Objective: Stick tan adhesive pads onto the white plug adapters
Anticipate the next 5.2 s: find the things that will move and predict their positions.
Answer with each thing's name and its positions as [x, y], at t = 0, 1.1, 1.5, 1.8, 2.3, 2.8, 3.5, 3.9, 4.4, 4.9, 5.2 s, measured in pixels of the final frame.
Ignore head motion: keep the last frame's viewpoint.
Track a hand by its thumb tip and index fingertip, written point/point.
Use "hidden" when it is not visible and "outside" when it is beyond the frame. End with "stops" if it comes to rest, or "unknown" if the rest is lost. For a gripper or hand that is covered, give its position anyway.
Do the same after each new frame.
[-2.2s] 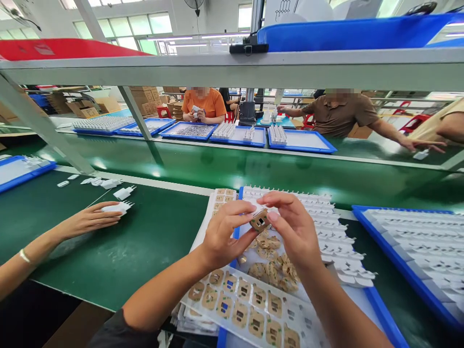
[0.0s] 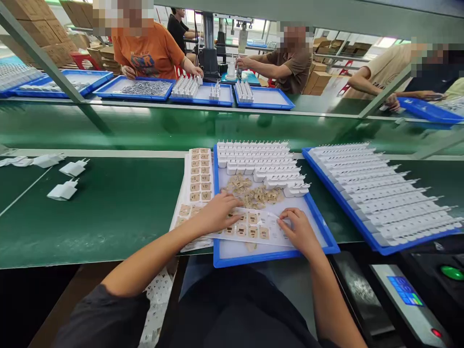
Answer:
backing sheet of tan pads: [250, 228] [240, 234] [240, 235] [240, 236] [239, 237] [237, 236] [240, 236] stops
tan adhesive pad: hidden hidden hidden hidden hidden [270, 219] [280, 216] [278, 198] [278, 205] [279, 213] [279, 219]
left hand: [241, 216]/[244, 208] [261, 219]/[266, 208] [264, 220]/[274, 212] [263, 218]/[272, 212] [259, 217]/[271, 212] [257, 216]/[269, 211] [256, 213]/[263, 209] [276, 212]/[275, 205] [274, 223]/[267, 209] [267, 226]/[269, 216] [265, 223]/[273, 220]
right hand: [279, 219]/[279, 220] [277, 223]/[276, 223] [269, 229]/[274, 219] [276, 228]/[276, 223] [279, 223]/[275, 220] [277, 221]/[275, 217] [284, 215]/[290, 214] [285, 204]/[289, 203] unknown

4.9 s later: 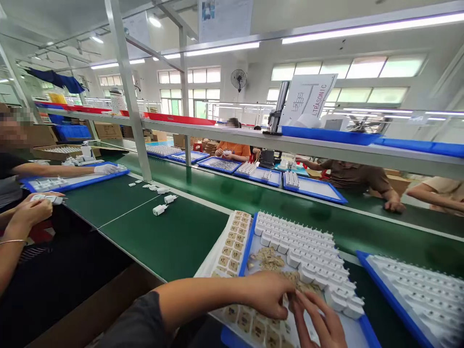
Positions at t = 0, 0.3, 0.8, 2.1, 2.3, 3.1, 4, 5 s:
white plug adapter: hidden hidden hidden [233, 228] [231, 228] [239, 241] [243, 243] [244, 244]
tan adhesive pad: [303, 305] [303, 312] [330, 337] [319, 313] [317, 310] [255, 266] [247, 268] [242, 266]
left hand: [286, 315]/[291, 305] [286, 311]/[296, 314] [306, 278]/[309, 269] [236, 260]/[231, 241] [234, 261]/[232, 241] [244, 281]/[243, 254] [247, 283]/[248, 257] [245, 281]/[241, 254]

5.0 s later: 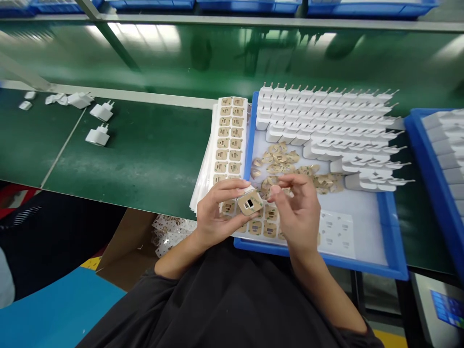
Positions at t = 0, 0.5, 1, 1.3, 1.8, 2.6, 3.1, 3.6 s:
white plug adapter: [249, 200] [255, 198] [258, 198] [257, 201] [236, 184] [126, 135] stops
tan adhesive pad: [249, 203] [254, 201] [263, 206] [258, 205] [289, 190] hidden hidden hidden
left hand: [256, 215]/[245, 192] [259, 211]/[247, 194] [263, 211]/[261, 210] [262, 211]/[258, 201] [241, 193]/[231, 177] [151, 134]/[126, 116] [311, 235]/[320, 213] [321, 240]/[324, 215]
right hand: [270, 190]/[274, 182] [262, 202]/[261, 193] [264, 201]/[267, 200] [268, 200]/[264, 195] [295, 195]/[294, 187] [332, 216]/[327, 209] [346, 222]/[345, 216] [326, 237]/[322, 238]

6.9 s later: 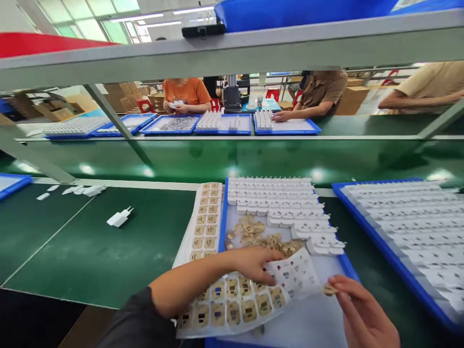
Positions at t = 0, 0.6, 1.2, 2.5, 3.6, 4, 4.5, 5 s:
white plug adapter: hidden hidden [247, 268] [237, 285] [238, 286] [237, 286] [235, 281] [240, 287]
backing sheet of tan pads: [246, 298] [255, 305] stops
tan adhesive pad: [330, 289] [315, 291] hidden [241, 285] [241, 287] [238, 288] [235, 285] [243, 291]
left hand: [281, 297]/[289, 272] [278, 227]/[281, 215] [257, 288]/[246, 247] [236, 302]/[239, 269] [238, 303]/[241, 270] [237, 304]/[241, 272] [235, 302]/[230, 276] [244, 302]/[239, 284]
right hand: [340, 292]/[336, 287] [325, 298]/[321, 290] unknown

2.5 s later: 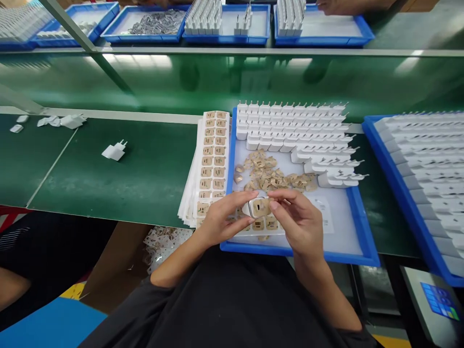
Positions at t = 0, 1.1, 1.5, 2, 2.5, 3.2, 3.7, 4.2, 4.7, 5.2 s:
white plug adapter: [256, 207] [260, 206] [259, 207] [258, 203] [264, 208] [263, 213] [259, 213] stops
tan adhesive pad: [260, 207] [260, 208] [257, 209] [254, 207] [263, 212] [260, 217] [256, 217] [261, 220] stops
left hand: [253, 219]/[259, 195] [255, 220]/[261, 195] [255, 220]/[261, 196] [252, 219]/[249, 200] [261, 219]/[261, 205] [260, 228]/[262, 205] [257, 226]/[260, 206] [260, 228]/[264, 210] [259, 224]/[261, 211] [257, 226]/[259, 211]
right hand: [272, 202]/[268, 196] [270, 205]/[268, 199] [262, 205]/[264, 202] [254, 216]/[258, 197] [258, 210]/[263, 205] [266, 212]/[263, 210] [265, 207]/[262, 208] [265, 213]/[263, 208] [260, 210]/[262, 210] [259, 209]/[262, 211]

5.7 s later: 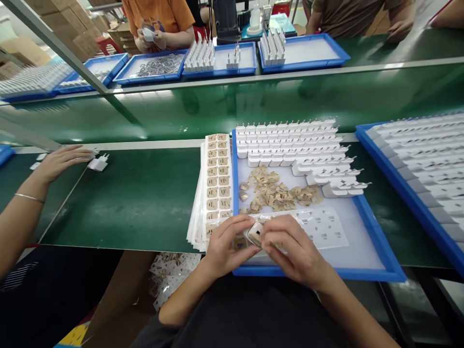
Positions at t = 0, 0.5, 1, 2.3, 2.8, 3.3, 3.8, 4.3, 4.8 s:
white plug adapter: [256, 233] [155, 174] [137, 176] stops
backing sheet of tan pads: [297, 227] [297, 227] [297, 227] [286, 234] [284, 243] stops
tan adhesive pad: hidden hidden hidden [342, 233] [312, 220] [291, 236] [278, 244] [278, 231] [273, 234]
left hand: [257, 244]/[255, 221] [161, 182]/[148, 173] [160, 169]/[141, 163] [287, 233]/[295, 218] [250, 166]/[256, 158] [271, 240]/[263, 211] [268, 235]/[272, 217] [277, 240]/[278, 222] [271, 232]/[265, 212]
right hand: [269, 246]/[266, 250] [290, 198]/[279, 189] [296, 217]/[294, 218] [347, 239]/[347, 240] [318, 228]/[315, 224] [298, 246]/[300, 249] [285, 239]/[286, 239] [287, 226]/[288, 225] [281, 228]/[282, 229]

